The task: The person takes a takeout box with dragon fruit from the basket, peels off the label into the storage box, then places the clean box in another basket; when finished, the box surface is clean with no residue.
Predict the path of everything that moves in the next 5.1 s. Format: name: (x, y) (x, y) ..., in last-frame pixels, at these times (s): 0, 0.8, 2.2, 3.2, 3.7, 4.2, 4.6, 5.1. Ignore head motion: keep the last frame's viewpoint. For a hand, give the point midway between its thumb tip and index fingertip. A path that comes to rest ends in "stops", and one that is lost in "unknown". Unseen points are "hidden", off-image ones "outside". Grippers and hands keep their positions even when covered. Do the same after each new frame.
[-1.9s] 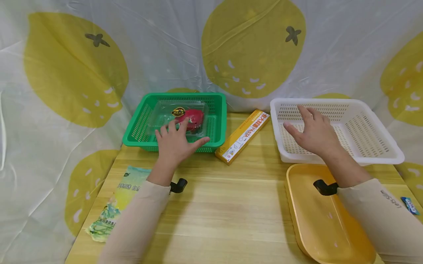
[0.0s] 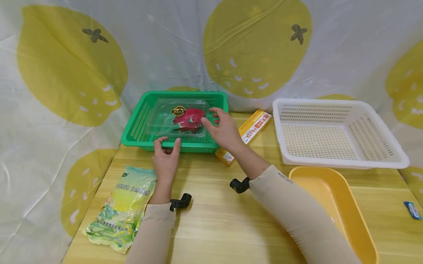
clear takeout box with dragon fruit: (178, 117) (177, 117) (178, 115) (201, 106) (223, 114) (237, 133) (243, 155) (243, 182)
black and gold label sticker: (178, 111) (178, 110) (178, 109) (204, 97) (225, 104) (239, 124) (245, 147) (246, 174)
right hand: (201, 113) (192, 110) (191, 112) (223, 100) (249, 110) (266, 131) (274, 153) (273, 181)

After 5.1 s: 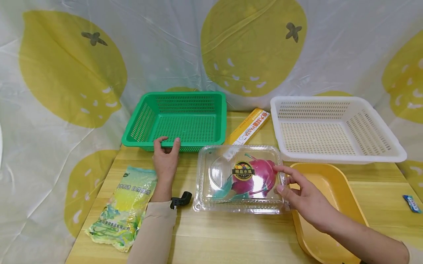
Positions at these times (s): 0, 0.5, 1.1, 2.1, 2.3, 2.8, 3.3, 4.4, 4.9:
clear takeout box with dragon fruit: (241, 179) (239, 194) (237, 199) (237, 200) (237, 200) (237, 200) (237, 200) (238, 199) (239, 193)
black and gold label sticker: (243, 171) (240, 187) (237, 191) (237, 193) (237, 192) (237, 192) (237, 192) (237, 191) (237, 184)
left hand: (169, 138) (169, 137) (169, 138) (168, 137) (168, 136) (169, 140) (196, 166) (209, 170) (210, 164)
right hand: (271, 177) (266, 192) (262, 197) (263, 201) (266, 197) (269, 179) (254, 174) (233, 187) (235, 179)

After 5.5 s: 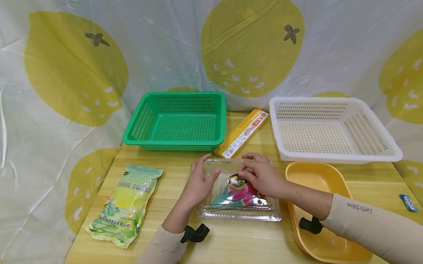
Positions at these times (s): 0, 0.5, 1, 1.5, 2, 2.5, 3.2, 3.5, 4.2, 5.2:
black and gold label sticker: (237, 181) (237, 180) (238, 180) (240, 179) (248, 168) (256, 170) (315, 176) (319, 180) (317, 185) (317, 185)
right hand: (236, 176) (237, 175) (238, 175) (240, 174) (243, 167) (258, 166) (318, 176) (321, 179) (320, 179) (346, 159)

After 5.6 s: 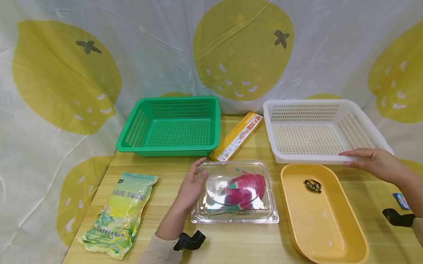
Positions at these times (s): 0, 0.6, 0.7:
clear takeout box with dragon fruit: (235, 192) (234, 185) (235, 181)
left hand: (202, 165) (196, 156) (196, 151)

